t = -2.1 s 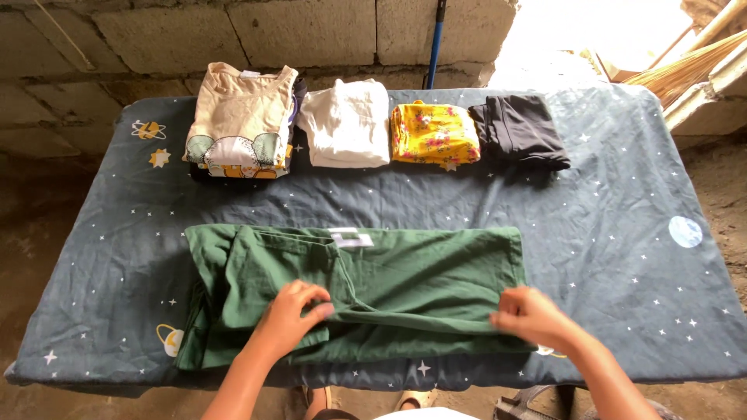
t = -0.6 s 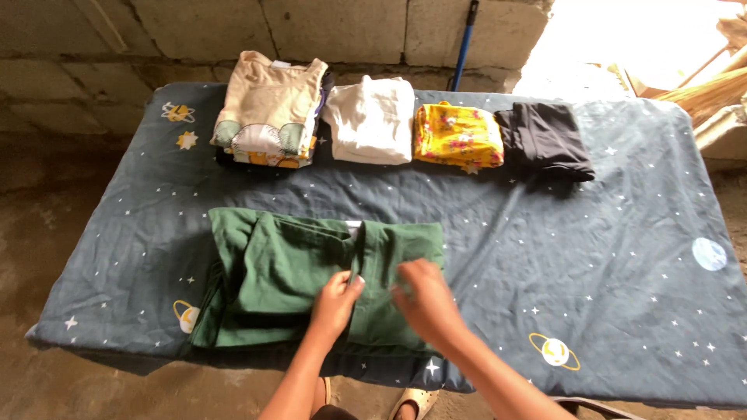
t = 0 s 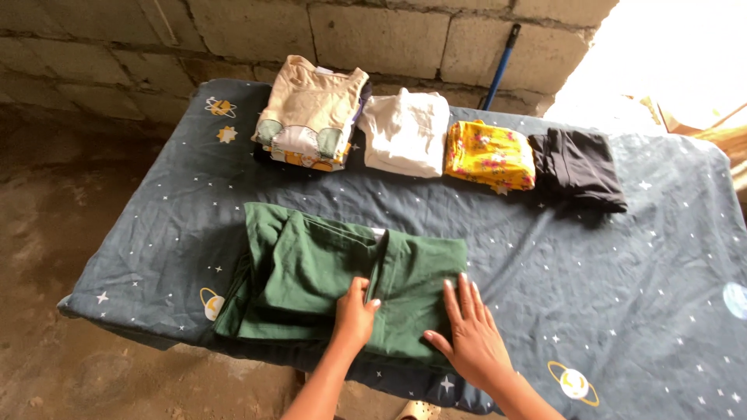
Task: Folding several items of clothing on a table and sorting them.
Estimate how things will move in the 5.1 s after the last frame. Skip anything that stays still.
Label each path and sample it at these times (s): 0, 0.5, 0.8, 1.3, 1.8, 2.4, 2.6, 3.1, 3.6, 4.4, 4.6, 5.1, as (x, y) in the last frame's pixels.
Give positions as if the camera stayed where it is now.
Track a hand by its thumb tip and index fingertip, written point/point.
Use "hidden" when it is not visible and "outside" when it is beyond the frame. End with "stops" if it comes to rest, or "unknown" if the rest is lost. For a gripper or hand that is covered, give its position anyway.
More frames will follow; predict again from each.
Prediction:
green T-shirt with white lettering: (344, 286) (343, 286) (344, 277) (344, 277) (345, 282) (324, 277) (289, 267) (284, 265) (282, 268) (273, 257) (292, 231) (363, 274)
left hand: (377, 302)/(368, 286) (429, 252)/(425, 231) (433, 249)/(429, 234) (431, 224)/(430, 226) (423, 304)/(407, 261) (353, 263)/(355, 251) (264, 227)/(294, 236) (259, 236)/(262, 239) (253, 276)/(250, 249) (291, 234)/(288, 216) (265, 189)/(319, 205) (295, 253)/(318, 262)
right hand: (425, 335)/(444, 280) (444, 325)/(461, 313) (444, 325)/(461, 308) (448, 340)/(453, 330) (451, 306)/(455, 294) (383, 282)/(401, 241) (294, 260)/(323, 209) (288, 276)/(319, 228) (291, 287)/(324, 236) (297, 233)/(318, 222) (289, 188)/(302, 187) (308, 297)/(313, 270)

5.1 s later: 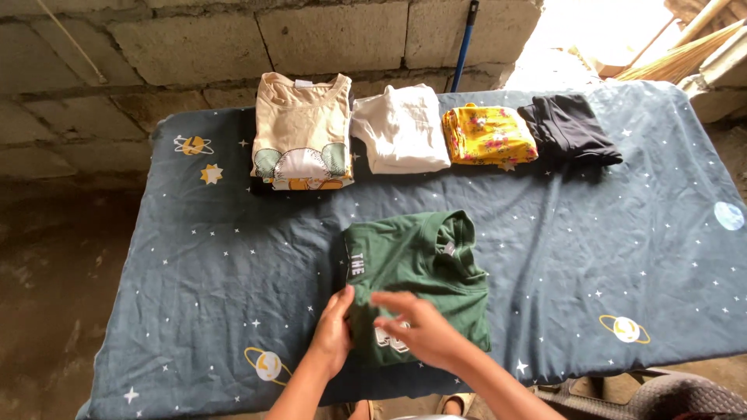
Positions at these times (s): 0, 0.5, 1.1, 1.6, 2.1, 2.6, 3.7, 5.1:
green T-shirt with white lettering: (417, 286) (424, 291) (446, 295) (444, 300) (441, 302) (436, 295) (333, 164) (301, 117)
left hand: (343, 284)/(362, 286) (368, 310)/(361, 294) (396, 347)/(401, 327) (400, 359)/(399, 368) (406, 333)/(414, 328) (458, 357)/(444, 301) (283, 183)/(278, 165) (268, 155)/(240, 143)
right hand: (379, 327)/(371, 297) (454, 298)/(474, 281) (474, 305)/(465, 290) (480, 331)/(472, 318) (492, 279)/(487, 251) (447, 292)/(445, 252) (391, 184)/(388, 166) (359, 153)/(381, 144)

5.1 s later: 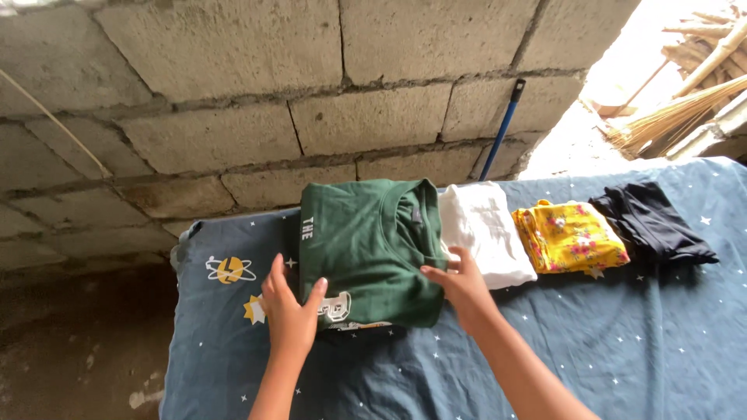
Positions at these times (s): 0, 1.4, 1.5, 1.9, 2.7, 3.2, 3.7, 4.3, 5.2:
green T-shirt with white lettering: (371, 252) (363, 220) stops
left hand: (320, 283)/(283, 264) outside outside outside outside outside outside outside outside
right hand: (423, 270)/(441, 251) outside outside outside outside outside outside outside outside

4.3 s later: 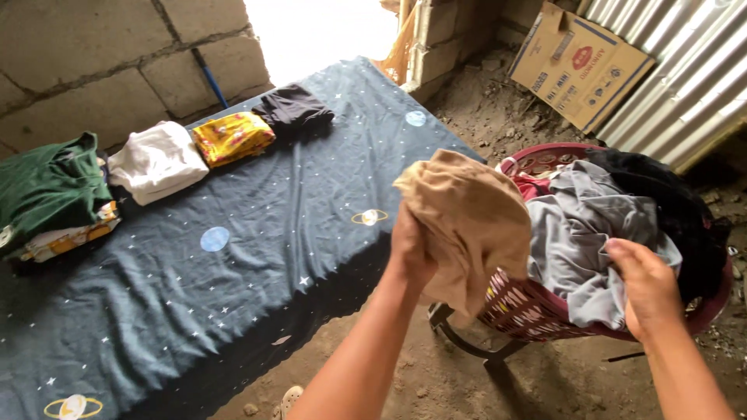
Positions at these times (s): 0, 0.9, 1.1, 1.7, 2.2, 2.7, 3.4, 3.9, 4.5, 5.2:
tan shorts: (465, 228) (198, 290) (165, 266) (146, 253) (168, 254) (173, 249) (152, 237) (143, 234) (143, 227) (171, 253)
left hand: (410, 190)/(438, 180) (174, 251)/(189, 249) (126, 235)/(108, 236) (110, 245)/(89, 237) (111, 254)/(107, 239) (106, 279)/(113, 264) (86, 240)/(69, 233) (32, 245)/(44, 228) (45, 226)/(34, 204) (159, 273)/(184, 254)
right hand: (614, 247)/(608, 241) (194, 261)/(203, 234) (192, 220)/(181, 206) (221, 204)/(214, 183) (256, 237)/(253, 225) (234, 195)/(209, 196) (208, 174)/(198, 169) (202, 164)/(209, 147) (205, 150)/(187, 142) (202, 203)/(181, 203)

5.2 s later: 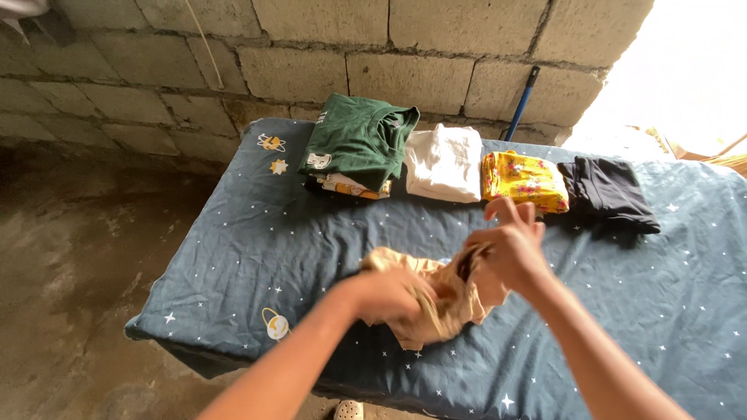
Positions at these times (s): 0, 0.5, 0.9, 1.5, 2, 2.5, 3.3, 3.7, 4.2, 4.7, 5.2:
tan shorts: (434, 294) (434, 294) (437, 289) (430, 293) (435, 282) (433, 269) (446, 217) (482, 290) (465, 313) (469, 309) (470, 308)
left hand: (414, 305)/(439, 299) (415, 300)/(438, 300) (429, 314)/(442, 309) (432, 346)/(450, 334) (429, 264)/(434, 216) (433, 234)/(439, 211) (361, 230)/(357, 219) (365, 301)/(388, 296) (368, 327)/(356, 322) (386, 300)/(379, 278) (392, 324)/(373, 293)
right hand: (483, 258)/(467, 244) (454, 249)/(449, 264) (438, 285)/(421, 288) (453, 311)/(452, 294) (484, 298)/(466, 264) (445, 270)/(439, 237) (523, 200)/(510, 194) (561, 306)/(557, 286) (542, 347)/(542, 334) (545, 346)/(560, 339) (542, 351)/(557, 343)

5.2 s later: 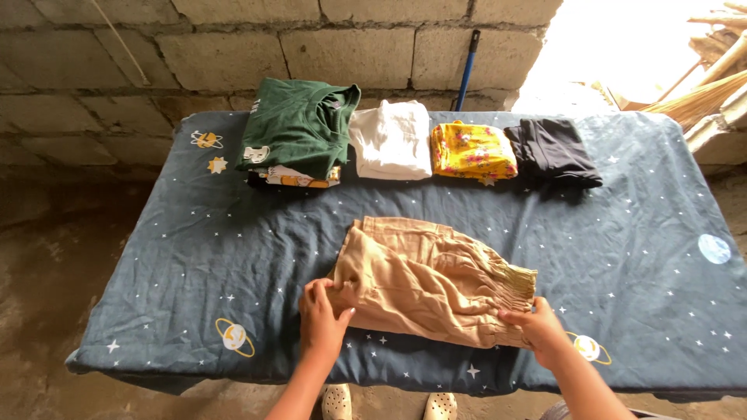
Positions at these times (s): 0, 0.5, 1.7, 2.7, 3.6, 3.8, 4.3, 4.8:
tan shorts: (430, 283) (427, 280) (420, 288) (419, 292) (418, 270) (412, 217) (422, 290) (415, 297)
left hand: (354, 311)/(330, 284) (372, 299)/(353, 289) (337, 358)/(331, 375) (320, 374)/(304, 362) (319, 288)/(317, 290) (293, 227)/(294, 230) (320, 349)/(315, 345) (321, 344)/(310, 351)
right hand: (502, 312)/(516, 302) (502, 312)/(517, 301) (508, 310)/(519, 294) (509, 310)/(518, 295) (501, 254)/(495, 253) (520, 189)/(507, 187) (517, 290)/(515, 279) (478, 306)/(474, 265)

